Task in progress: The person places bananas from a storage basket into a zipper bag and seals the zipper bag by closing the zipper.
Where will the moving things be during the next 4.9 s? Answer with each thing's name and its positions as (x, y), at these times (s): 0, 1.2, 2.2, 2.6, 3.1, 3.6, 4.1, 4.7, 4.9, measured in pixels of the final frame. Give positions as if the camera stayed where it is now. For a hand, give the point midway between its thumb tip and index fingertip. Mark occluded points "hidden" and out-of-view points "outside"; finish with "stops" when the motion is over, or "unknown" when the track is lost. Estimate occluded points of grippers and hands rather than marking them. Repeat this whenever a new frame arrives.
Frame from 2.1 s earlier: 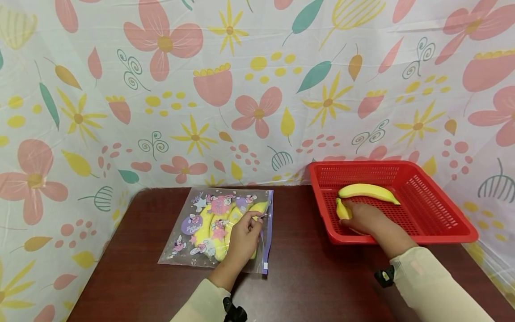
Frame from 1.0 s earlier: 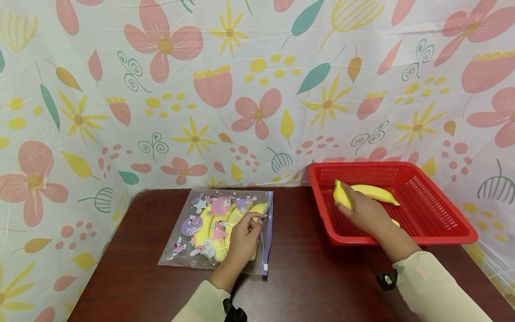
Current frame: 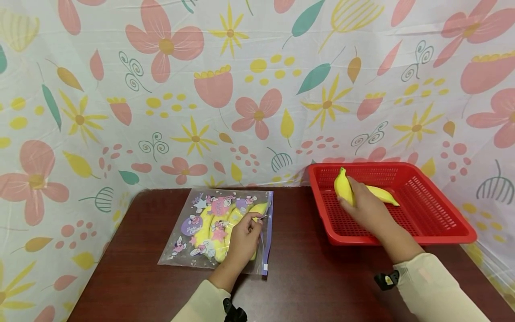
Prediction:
yellow banana: (345, 191) (333, 191) (308, 206) (301, 212) (293, 220) (289, 224) (282, 228) (275, 233) (272, 235)
right hand: (351, 188) (341, 182) (316, 196) (309, 200) (301, 206) (297, 210) (290, 215) (285, 220) (282, 222)

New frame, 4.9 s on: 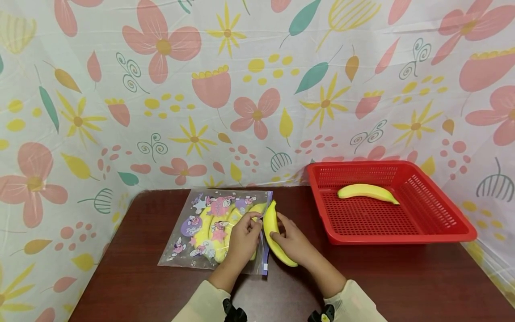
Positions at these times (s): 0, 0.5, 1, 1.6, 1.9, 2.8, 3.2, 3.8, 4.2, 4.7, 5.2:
yellow banana: (271, 235) (269, 237) (267, 239) (266, 241) (266, 243) (257, 242) hidden hidden hidden hidden hidden
right hand: (281, 222) (277, 223) (275, 221) (273, 223) (271, 224) (267, 232) (266, 238) (268, 238) (270, 233) (272, 233) (275, 232)

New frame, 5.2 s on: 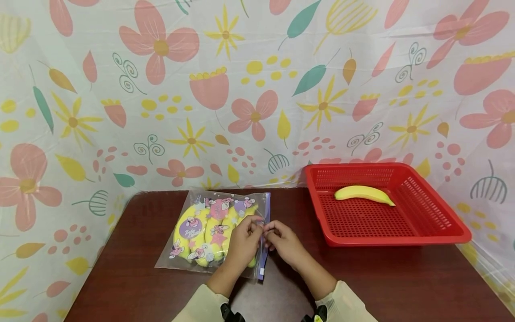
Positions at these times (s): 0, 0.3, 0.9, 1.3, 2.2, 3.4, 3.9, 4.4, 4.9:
right hand: (272, 234) (275, 230) (281, 222) (288, 213) (308, 202) (339, 195) (343, 195) (347, 196) (350, 197)

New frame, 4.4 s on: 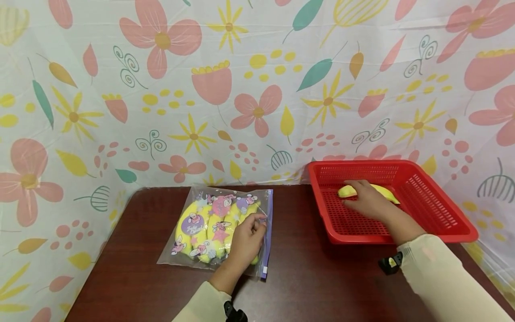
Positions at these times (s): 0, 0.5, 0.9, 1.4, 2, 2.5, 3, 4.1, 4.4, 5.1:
yellow banana: (372, 189) (372, 189) (372, 189) (369, 187) (363, 195) hidden hidden (362, 204) (361, 203) (358, 195)
right hand: (351, 194) (354, 195) (356, 195) (358, 196) (363, 198) unknown

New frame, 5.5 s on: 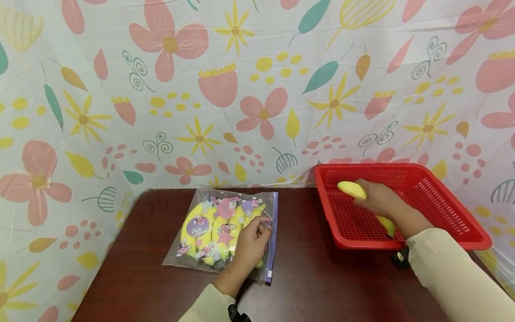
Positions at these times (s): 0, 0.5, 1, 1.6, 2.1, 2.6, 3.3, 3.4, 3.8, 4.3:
yellow banana: (365, 198) (365, 194) (362, 191) (354, 192) (346, 196) (339, 203) (327, 212) (325, 214) (315, 223) (306, 230)
right hand: (360, 195) (363, 192) (356, 188) (348, 190) (339, 194) (332, 203) (322, 212) (318, 215) (307, 223) (303, 228)

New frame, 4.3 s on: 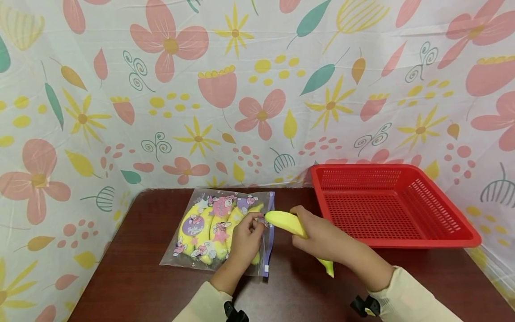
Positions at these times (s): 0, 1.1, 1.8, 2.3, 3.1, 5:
yellow banana: (303, 229) (296, 235) (284, 233) (274, 227) hidden hidden
right hand: (299, 227) (296, 232) (289, 232) (280, 227) (267, 223) (259, 224)

